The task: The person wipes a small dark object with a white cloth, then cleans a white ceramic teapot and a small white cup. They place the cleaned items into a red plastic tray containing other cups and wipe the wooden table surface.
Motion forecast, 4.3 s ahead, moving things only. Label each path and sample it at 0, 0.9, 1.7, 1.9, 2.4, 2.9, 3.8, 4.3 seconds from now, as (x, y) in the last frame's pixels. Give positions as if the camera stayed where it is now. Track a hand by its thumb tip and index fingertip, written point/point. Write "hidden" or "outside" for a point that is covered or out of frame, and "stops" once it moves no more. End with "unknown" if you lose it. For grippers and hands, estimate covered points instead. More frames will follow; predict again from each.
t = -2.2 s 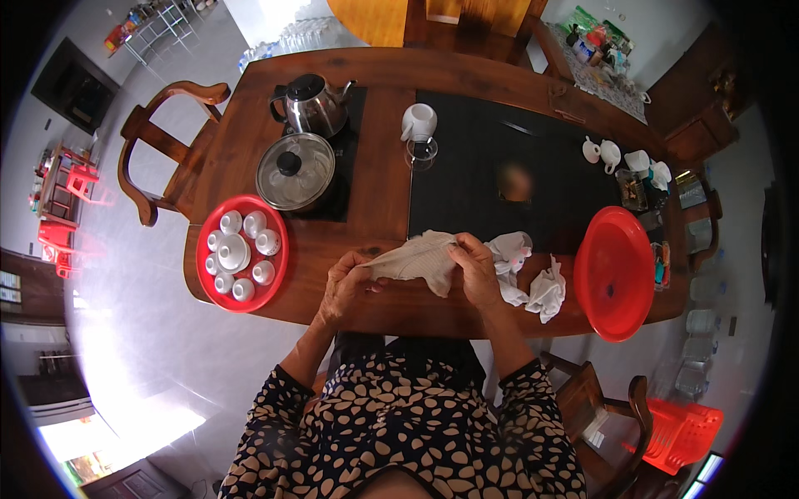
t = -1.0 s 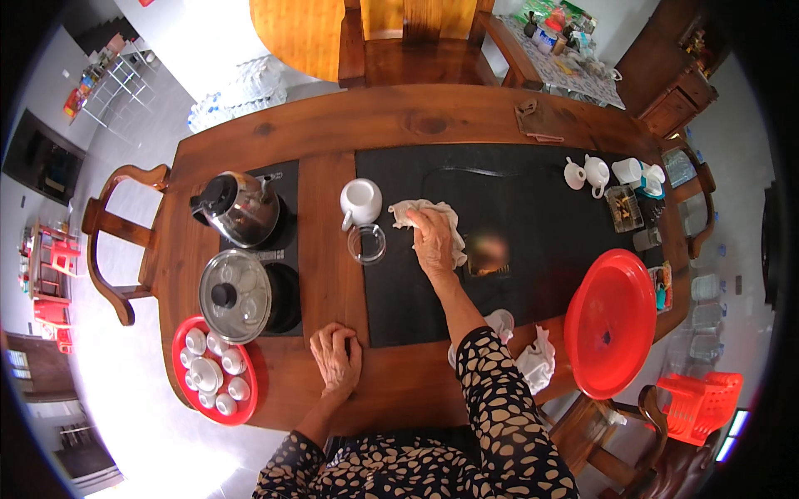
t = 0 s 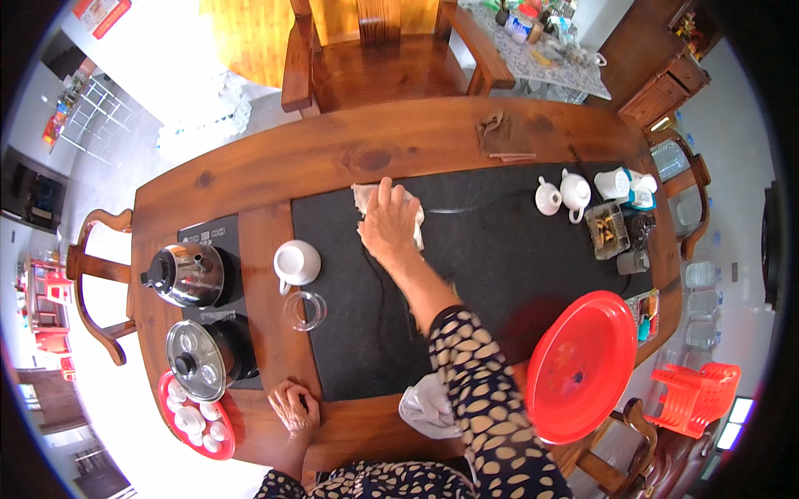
beige wiping rag: (388, 212) (356, 185) (468, 218) (384, 232) (485, 214) (501, 257) (504, 326) (440, 346)
left hand: (305, 396)/(304, 392) (308, 396)/(307, 393) (309, 396)/(306, 393) (306, 395)/(304, 393) (303, 394)/(302, 392) (303, 393)/(302, 389) (312, 387)/(310, 385) (396, 404)/(391, 385)
right hand: (368, 219)/(376, 192) (370, 208)/(370, 194) (463, 226)/(473, 219) (388, 242)/(389, 228) (495, 217)/(497, 215) (502, 273)/(508, 266) (498, 335)/(499, 321) (449, 351)/(448, 345)

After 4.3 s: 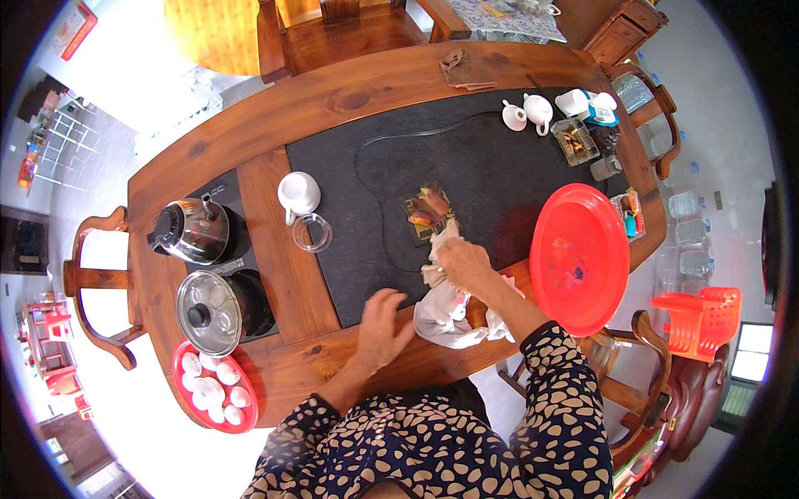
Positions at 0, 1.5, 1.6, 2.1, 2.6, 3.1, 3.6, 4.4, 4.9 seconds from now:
beige wiping rag: (441, 251) (475, 248) stops
small white ceramic tea strainer: (514, 117) (514, 117) (515, 116) (508, 118) (452, 128) (356, 184) (312, 303) (300, 344) (297, 363)
white ceramic tea pitcher with spout: (538, 110) (538, 110) (535, 105) (527, 106) (466, 105) (376, 148) (378, 258) (356, 301) (357, 309)
left hand: (411, 320)/(403, 298) (424, 245)/(425, 233) (425, 225)/(427, 214) (428, 178)/(428, 170) (443, 148)/(435, 141) (357, 203)/(366, 188) (313, 311)/(321, 293) (304, 350)/(307, 334) (299, 363)/(304, 348)
right hand: (451, 262)/(448, 258) (516, 138)/(521, 106) (511, 138)/(518, 110) (507, 137)/(509, 117) (454, 157)/(452, 126) (399, 204)/(378, 168) (398, 268)/(393, 232) (373, 304)/(376, 269) (375, 285)/(368, 270)

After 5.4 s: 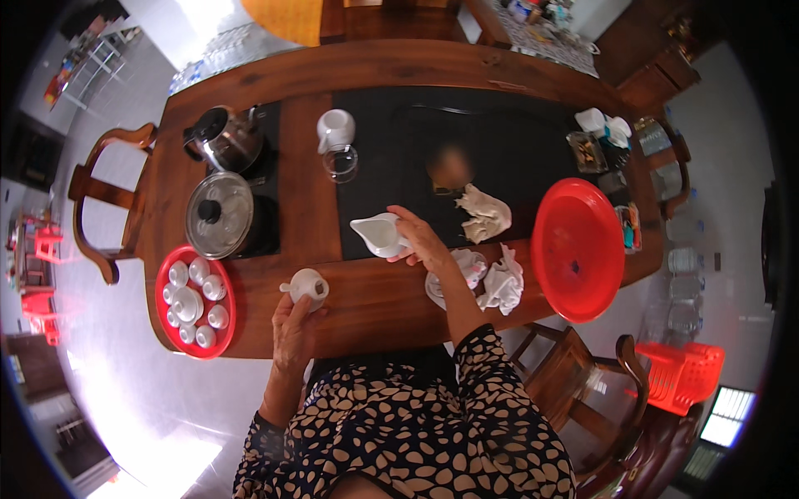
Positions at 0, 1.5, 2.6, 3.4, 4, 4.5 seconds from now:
small white ceramic tea strainer: (307, 288) (338, 270) (325, 311) (309, 321) stops
white ceramic tea pitcher with spout: (381, 235) (405, 234) (402, 241) stops
white drying cloth: (502, 282) (502, 282) (303, 317) (292, 329) (330, 347) (312, 368)
left hand: (306, 297)/(310, 283) (332, 275)/(337, 263) (330, 316)/(333, 301) (313, 333)/(321, 321) (303, 337)/(312, 310) (306, 335)/(302, 295)
right hand: (399, 221)/(391, 210) (402, 246)/(408, 217) (322, 312)/(318, 294) (315, 308)/(301, 286) (340, 298)/(321, 284) (319, 331)/(326, 323)

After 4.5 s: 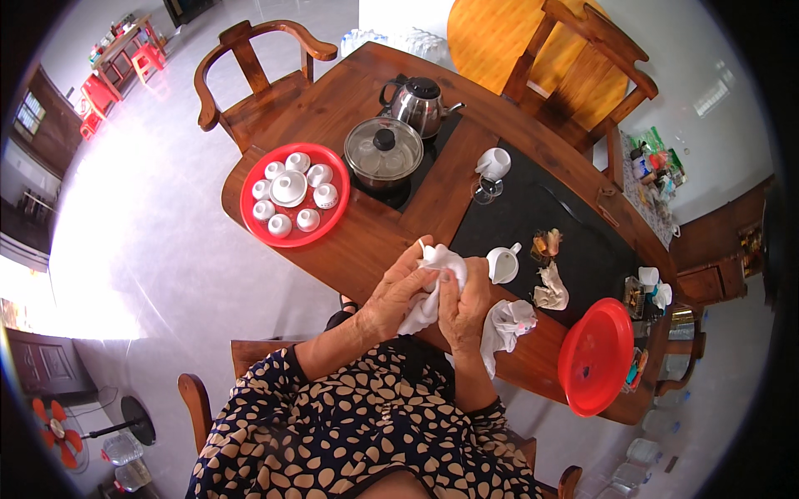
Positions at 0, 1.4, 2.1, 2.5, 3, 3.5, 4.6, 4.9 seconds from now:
small white ceramic tea strainer: (433, 262) (417, 268) (415, 269) (410, 261) (402, 263) (404, 258) (396, 253) (405, 258)
white drying cloth: (434, 287) (412, 300) (439, 258) (417, 280) (413, 273) (408, 281) (418, 284) (404, 267)
left hand: (431, 266)/(436, 241) (409, 240)/(427, 256) (393, 231)/(429, 241) (399, 241)/(410, 251) (407, 236)/(416, 246) (384, 230)/(400, 239) (370, 225)/(398, 237) (384, 240)/(407, 249)
right hand: (443, 270)/(450, 268) (425, 280)/(416, 262) (446, 259)/(448, 238) (420, 276)/(427, 264) (423, 262)/(424, 248) (405, 263)/(415, 268) (418, 289)/(419, 265) (402, 292)/(395, 267)

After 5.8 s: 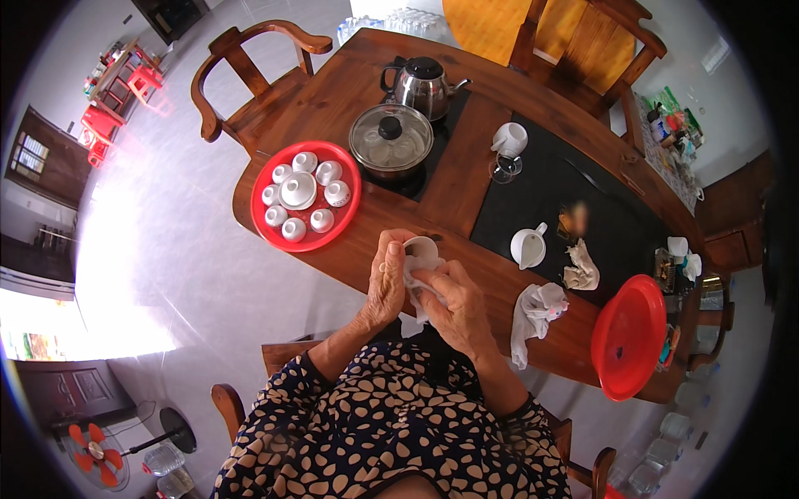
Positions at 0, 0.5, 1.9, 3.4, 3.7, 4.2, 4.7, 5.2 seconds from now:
small white ceramic tea strainer: (419, 254) (420, 267) (414, 258) (417, 261) (415, 261) (417, 282) (443, 266) (430, 258)
white drying cloth: (424, 284) (433, 253) (417, 266) (416, 260) (427, 249) (431, 278) (457, 260) (429, 268)
left hand: (393, 239)/(415, 241) (400, 242)/(423, 246) (412, 258)/(407, 232) (421, 250)/(433, 234) (413, 256)/(429, 240) (415, 262)/(440, 264) (448, 288)/(455, 274) (434, 269)/(444, 250)
right hand: (422, 293)/(418, 275) (429, 256)/(435, 234) (412, 254)/(415, 251) (422, 268)/(423, 248) (428, 237)/(424, 227) (427, 265)/(422, 249) (453, 233)/(453, 223) (439, 247)/(442, 227)

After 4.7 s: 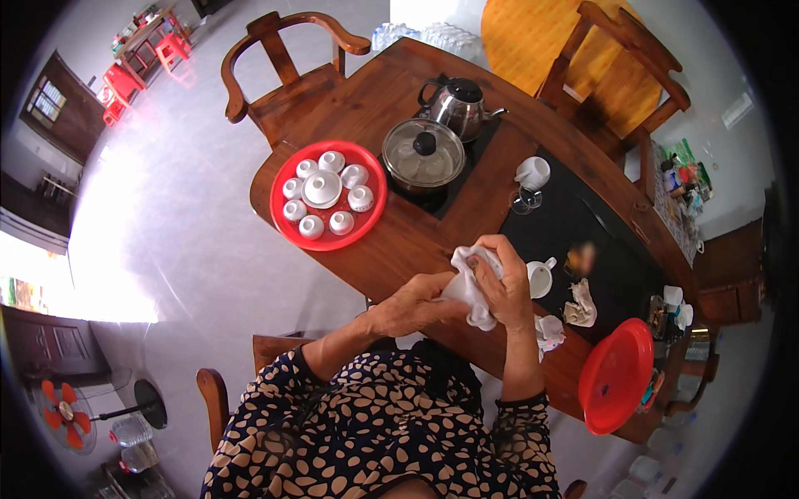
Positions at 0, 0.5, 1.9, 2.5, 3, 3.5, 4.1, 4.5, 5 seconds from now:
small white ceramic tea strainer: (462, 287) (450, 277) (446, 269) (441, 268) (454, 270) (447, 239) (440, 251) stops
white drying cloth: (476, 283) (450, 288) (456, 262) (450, 258) (470, 258) (464, 258) (448, 248) (448, 279) (460, 268)
left hand: (465, 309)/(471, 296) (453, 288)/(464, 271) (444, 278)/(457, 259) (438, 281)/(452, 264) (445, 287)/(457, 279) (439, 253)/(453, 239) (428, 249)/(454, 248) (418, 250)/(444, 250) (424, 252)/(440, 240)
right hand: (476, 256)/(477, 247) (462, 269)/(469, 250) (455, 279)/(453, 259) (444, 278)/(440, 265) (476, 256)/(469, 246) (458, 269)/(472, 243) (438, 275)/(435, 253) (435, 294)/(429, 281) (458, 273)/(462, 250)

